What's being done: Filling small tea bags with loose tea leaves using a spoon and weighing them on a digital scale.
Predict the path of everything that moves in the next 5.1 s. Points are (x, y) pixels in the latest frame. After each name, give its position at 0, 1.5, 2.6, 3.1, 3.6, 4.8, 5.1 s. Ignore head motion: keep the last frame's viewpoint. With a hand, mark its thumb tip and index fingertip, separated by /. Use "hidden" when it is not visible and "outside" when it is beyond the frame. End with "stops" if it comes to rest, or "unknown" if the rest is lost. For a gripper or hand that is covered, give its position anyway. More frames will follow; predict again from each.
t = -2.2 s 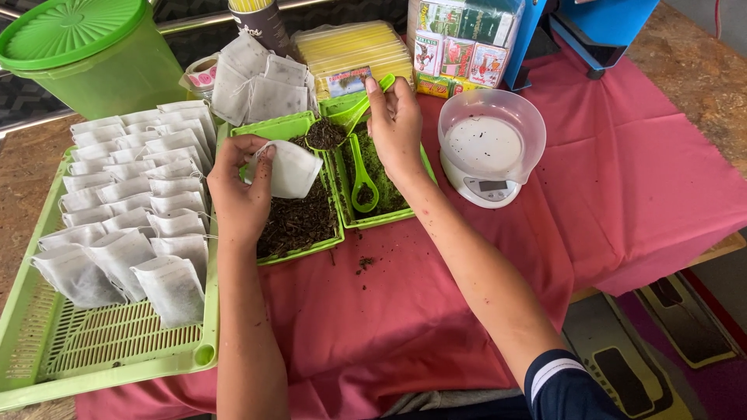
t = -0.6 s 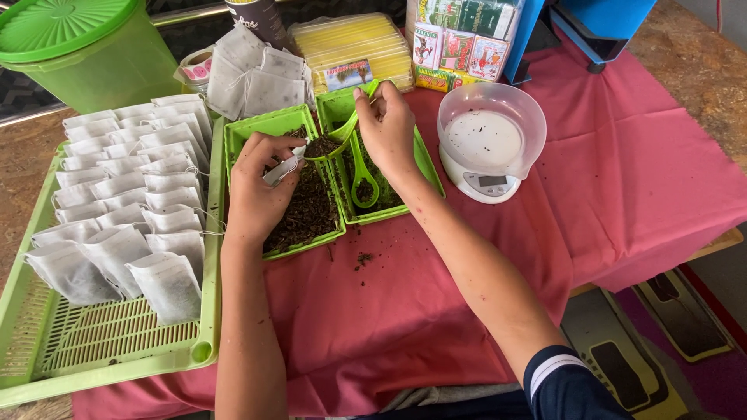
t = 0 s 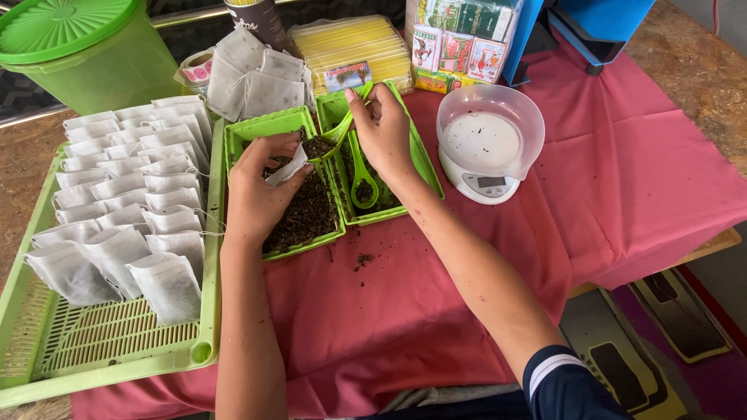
white drawstring tea bag: (287, 169) (294, 169) (287, 169) (286, 177) (279, 162) (241, 151) (238, 150)
green plastic spoon: (337, 132) (312, 130) (295, 125) (290, 136) (302, 105) (310, 159) (312, 163)
left hand: (310, 164)/(295, 133) (316, 174)/(282, 127) (300, 144)/(289, 152) (296, 145)/(288, 145) (306, 154)/(287, 141) (265, 141)/(234, 121) (259, 140)/(229, 120)
right hand: (356, 93)/(361, 109) (318, 116)/(321, 115) (316, 113)/(314, 108) (306, 127)/(303, 121) (331, 101)/(325, 93) (312, 136)/(315, 150) (313, 139)/(317, 153)

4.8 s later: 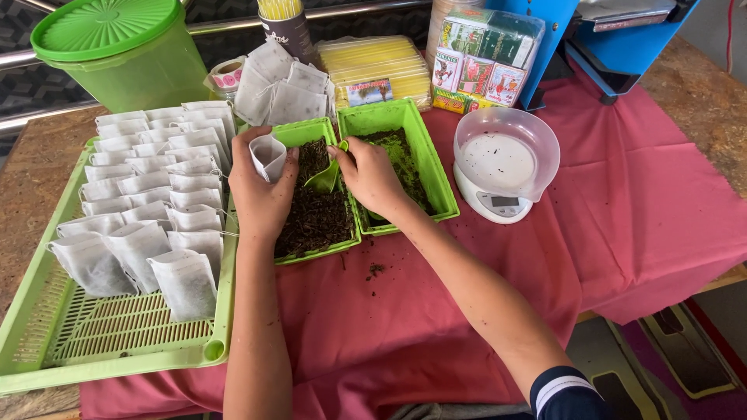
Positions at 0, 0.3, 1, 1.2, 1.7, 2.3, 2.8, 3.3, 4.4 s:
white drawstring tea bag: (268, 159) (266, 158) (261, 157) (269, 158) (305, 177) (294, 172) (276, 163) (267, 161) (263, 161)
green plastic spoon: (331, 170) (332, 175) (336, 175) (350, 157) (343, 153) (308, 162) (329, 134) (301, 198) (325, 185)
left hand: (292, 150)/(264, 130) (287, 150)/(260, 129) (277, 150)/(253, 128) (283, 160)/(261, 134) (314, 186)/(305, 146) (314, 171)/(295, 139) (289, 154)/(273, 137) (278, 149)/(263, 135) (270, 149)/(257, 135)
right hand: (335, 148)/(336, 162) (336, 151)/(338, 165) (351, 144)/(349, 159) (373, 124)/(369, 141) (367, 122)/(360, 139) (309, 163)/(299, 152) (363, 122)/(352, 118) (295, 180)/(297, 185) (331, 162)/(326, 173)

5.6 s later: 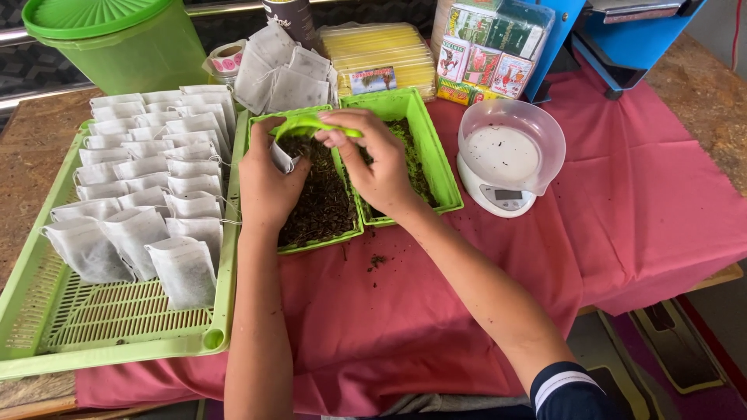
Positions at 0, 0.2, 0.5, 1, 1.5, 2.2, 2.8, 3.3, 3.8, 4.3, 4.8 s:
white drawstring tea bag: (281, 157) (269, 149) (277, 161) (287, 163) (305, 118) (324, 110) (326, 110) (298, 122) (293, 140) (288, 139) (282, 137)
green plastic spoon: (313, 124) (342, 110) (322, 162) stops
left hand: (300, 155)/(281, 117) (282, 144)/(268, 116) (253, 132)/(264, 114) (246, 131)/(276, 96) (309, 145)/(298, 136) (289, 134)/(300, 122) (294, 130)/(292, 109) (305, 139)/(298, 130) (304, 151)/(287, 128) (297, 145)/(280, 128) (293, 143)/(274, 124)
right hand: (336, 134)/(320, 118) (371, 110)/(358, 95) (339, 131)/(340, 112) (304, 176)/(297, 161) (324, 140)/(328, 128) (329, 141)/(326, 127) (330, 139)/(328, 128) (330, 145)/(326, 139) (506, 240)/(508, 220) (526, 237)/(519, 212) (540, 222)/(537, 238)

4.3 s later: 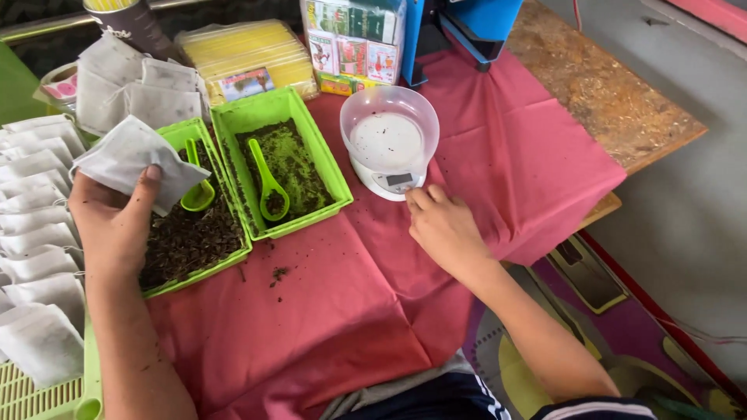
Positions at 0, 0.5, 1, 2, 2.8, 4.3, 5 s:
white drawstring tea bag: (138, 162) (127, 162) (130, 160) (323, 130) (376, 94) (373, 96) (282, 125)
left hand: (152, 167)/(128, 151) (142, 166)/(117, 149) (143, 164)/(121, 149) (323, 143)/(301, 132) (355, 97)/(333, 73) (347, 74)/(340, 90) (240, 120)/(237, 117)
right hand: (422, 213)/(411, 190) (428, 197)/(430, 212) (427, 196)/(424, 205) (423, 194)/(422, 198) (418, 199)/(416, 202) (425, 194)/(429, 203) (273, 165)/(274, 135)

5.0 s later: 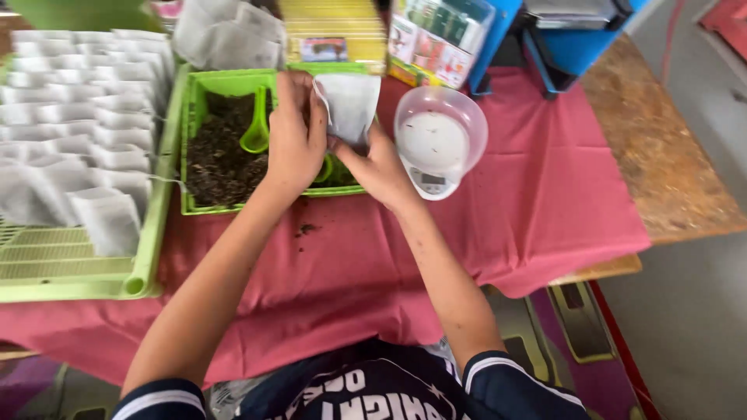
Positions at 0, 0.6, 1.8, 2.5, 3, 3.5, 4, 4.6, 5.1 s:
white drawstring tea bag: (348, 107) (295, 104) (286, 114) (290, 112) (293, 122) stops
left hand: (316, 94)/(314, 91) (283, 134)/(284, 131) (285, 137)/(287, 130) (298, 154)/(273, 103) (292, 155)/(287, 115) (291, 155)/(288, 116) stops
right hand: (330, 138)/(337, 111) (296, 130)/(310, 111) (297, 150)/(298, 114) (307, 148)/(299, 118) (308, 152)/(304, 114) (309, 150)/(306, 119) (311, 151)/(305, 124) (305, 152)/(302, 124) (304, 153)/(301, 125)

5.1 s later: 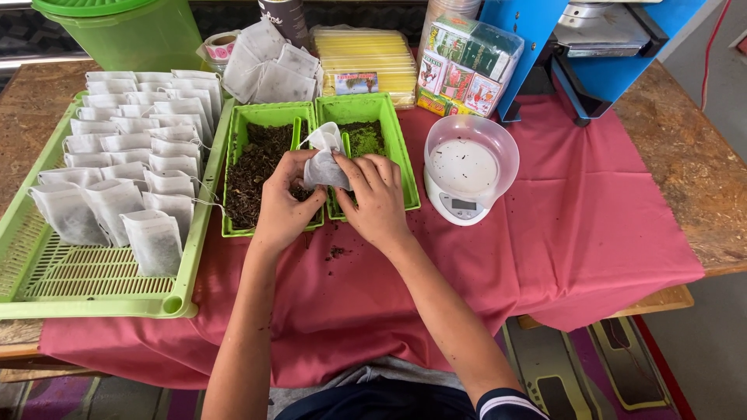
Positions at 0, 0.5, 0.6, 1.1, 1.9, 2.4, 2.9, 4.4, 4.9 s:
white drawstring tea bag: (324, 157) (325, 158) (325, 158) (327, 158) (327, 157) (326, 159) (327, 146) (87, 227) (61, 208)
left hand: (320, 187)/(320, 152) (320, 187)/(320, 152) (321, 187)/(320, 153) (321, 187)/(321, 153) (320, 187)/(321, 152) (322, 188)/(322, 152) (321, 182)/(312, 142) (98, 240)/(72, 241) (64, 191)/(36, 175)
right hand: (337, 182)/(335, 156) (338, 182)/(336, 156) (338, 182)/(336, 156) (338, 183)/(336, 157) (337, 183)/(337, 157) (337, 183)/(337, 156) (337, 178)/(352, 136) (109, 215)/(113, 206) (213, 153)/(215, 153)

